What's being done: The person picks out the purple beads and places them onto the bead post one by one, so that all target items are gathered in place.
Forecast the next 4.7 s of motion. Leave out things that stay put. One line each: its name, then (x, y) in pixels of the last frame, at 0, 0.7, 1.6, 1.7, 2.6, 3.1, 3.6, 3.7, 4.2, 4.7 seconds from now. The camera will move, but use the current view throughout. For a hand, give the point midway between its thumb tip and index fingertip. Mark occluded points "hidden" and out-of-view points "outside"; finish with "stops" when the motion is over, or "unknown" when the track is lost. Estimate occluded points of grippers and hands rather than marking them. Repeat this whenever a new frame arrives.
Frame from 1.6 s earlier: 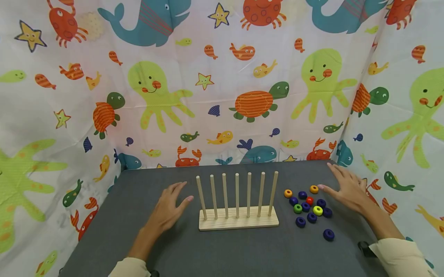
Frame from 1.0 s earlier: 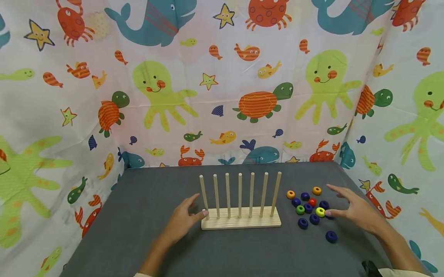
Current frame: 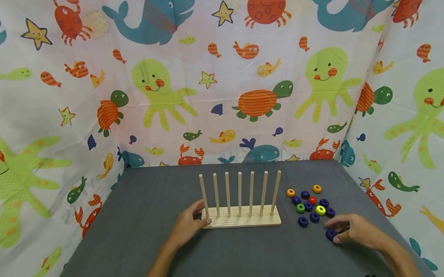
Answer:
purple bead: (331, 235) (325, 224) (303, 200) (300, 199) (266, 187) (247, 182) (229, 177) (226, 176) (213, 175) (206, 175)
left hand: (210, 208) (209, 213) (206, 216) stops
right hand: (330, 231) (324, 222) (301, 199) (299, 197) (268, 187) (249, 183) (233, 177) (229, 177) (216, 175) (209, 175)

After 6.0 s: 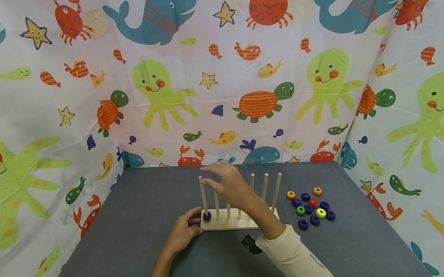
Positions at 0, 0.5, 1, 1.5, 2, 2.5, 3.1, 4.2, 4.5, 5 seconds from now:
right hand: (203, 176) (214, 173) (240, 171) (268, 172) (294, 176) (315, 186) (326, 198) (329, 210) (330, 210) (327, 203)

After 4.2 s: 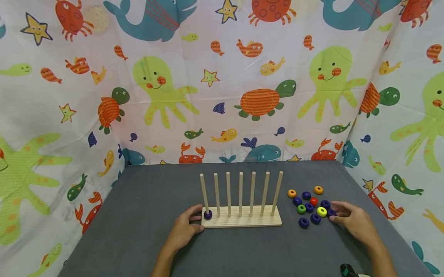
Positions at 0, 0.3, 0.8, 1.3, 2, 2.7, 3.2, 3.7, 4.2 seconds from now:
purple bead: (332, 214) (333, 213) (332, 206) (322, 200) (307, 190) (299, 173) (281, 168) (262, 167) (243, 168)
right hand: (330, 208) (331, 208) (329, 202) (319, 198) (305, 188) (298, 172) (282, 168) (265, 167) (246, 169)

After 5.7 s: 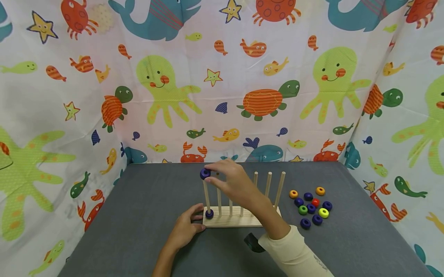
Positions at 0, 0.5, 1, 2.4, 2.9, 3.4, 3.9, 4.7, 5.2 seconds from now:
purple bead: (205, 174) (204, 182) (209, 210) stops
right hand: (208, 174) (206, 174) (212, 173) (270, 178) (286, 186) (295, 190) (299, 193) (303, 206) (304, 215)

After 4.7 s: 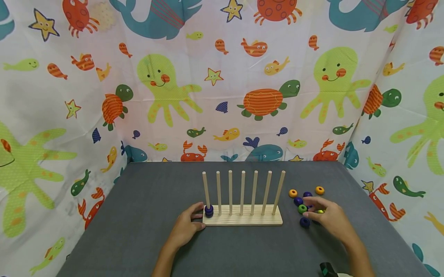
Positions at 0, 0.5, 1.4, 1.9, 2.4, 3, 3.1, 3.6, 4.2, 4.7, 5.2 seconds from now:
purple bead: (305, 222) (304, 222) (304, 220) (303, 209) (302, 198) (302, 181) (302, 178) (290, 167) (266, 164) (242, 168) (220, 170)
right hand: (303, 205) (303, 214) (303, 217) (303, 207) (300, 195) (301, 179) (301, 177) (290, 167) (267, 166) (244, 169) (222, 171)

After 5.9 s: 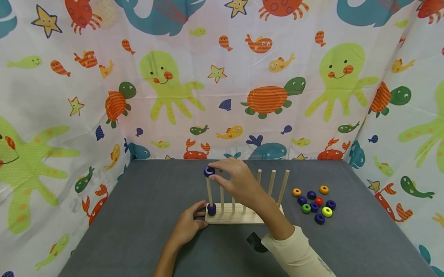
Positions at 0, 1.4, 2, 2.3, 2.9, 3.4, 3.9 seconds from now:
purple bead: (210, 172) (211, 204) stops
right hand: (212, 173) (226, 170) (255, 175) (269, 178) (292, 184) (304, 189) (310, 193)

